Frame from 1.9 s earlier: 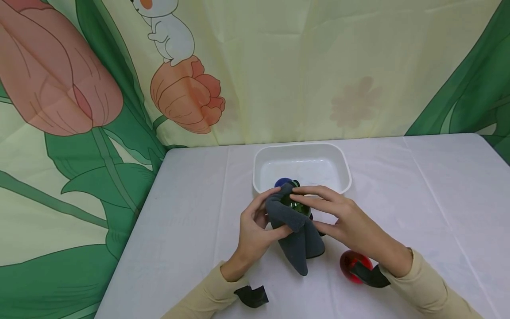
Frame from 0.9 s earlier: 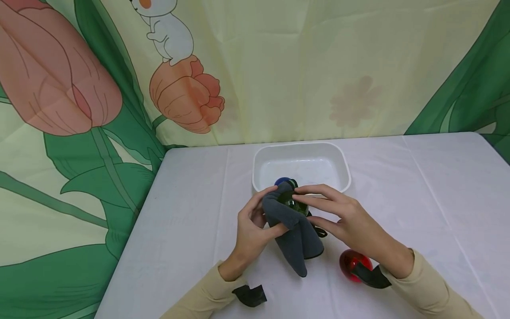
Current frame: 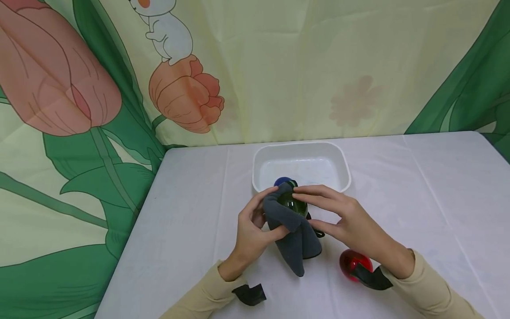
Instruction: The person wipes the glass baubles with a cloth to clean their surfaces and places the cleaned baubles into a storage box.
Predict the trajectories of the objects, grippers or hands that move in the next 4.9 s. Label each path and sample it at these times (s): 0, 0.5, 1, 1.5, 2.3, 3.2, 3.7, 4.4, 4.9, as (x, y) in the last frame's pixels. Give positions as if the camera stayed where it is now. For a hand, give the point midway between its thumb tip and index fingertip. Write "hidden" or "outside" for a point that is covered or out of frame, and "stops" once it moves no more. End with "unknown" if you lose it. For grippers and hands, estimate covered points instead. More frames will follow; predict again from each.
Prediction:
dark gray cleaning cloth: (292, 230) (292, 230) (291, 231) (295, 236) (285, 233) (277, 231) stops
green glass ball: (293, 204) (293, 204) (292, 204) (294, 206) (299, 202) (306, 181) (304, 178) (305, 183) (303, 185)
left hand: (284, 207) (287, 207) (285, 208) (287, 207) (278, 211) (268, 212) stops
right hand: (304, 213) (305, 212) (304, 210) (299, 214) (305, 206) (310, 183) stops

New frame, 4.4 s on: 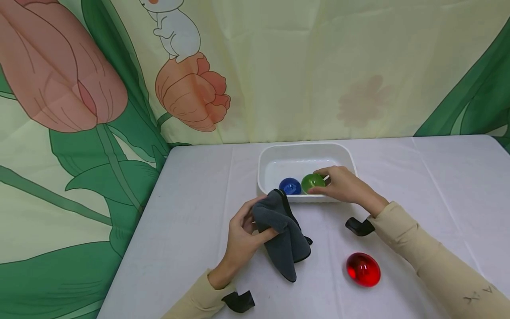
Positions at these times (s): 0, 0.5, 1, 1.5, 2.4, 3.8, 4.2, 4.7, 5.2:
dark gray cleaning cloth: (282, 233) (284, 234) (284, 235) (285, 236) (285, 237) (286, 237) (288, 234) (292, 232) (299, 233)
red glass ball: (363, 269) (363, 269) (363, 269) (363, 269) (363, 269) (362, 259) (352, 241) (334, 219) (312, 209)
left hand: (274, 213) (275, 214) (277, 215) (279, 217) (278, 218) (280, 218) (281, 216) (285, 213) (294, 212)
right hand: (315, 185) (315, 183) (326, 187) (337, 207) (345, 247) (352, 262) (344, 242) (328, 217) (309, 207)

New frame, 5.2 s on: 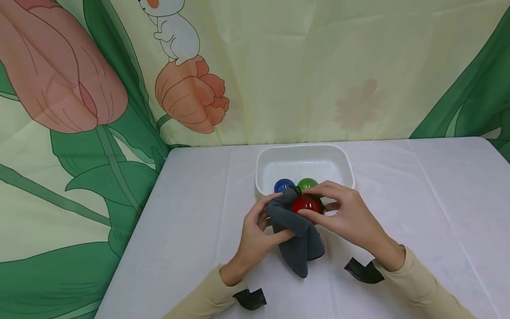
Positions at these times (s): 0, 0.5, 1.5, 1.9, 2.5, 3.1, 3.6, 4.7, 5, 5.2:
red glass ball: (308, 208) (301, 202) (296, 204) (298, 204) stops
right hand: (306, 206) (297, 202) (308, 207) (309, 209) (311, 207) (312, 216) (312, 213) (315, 213) (315, 212) (317, 209)

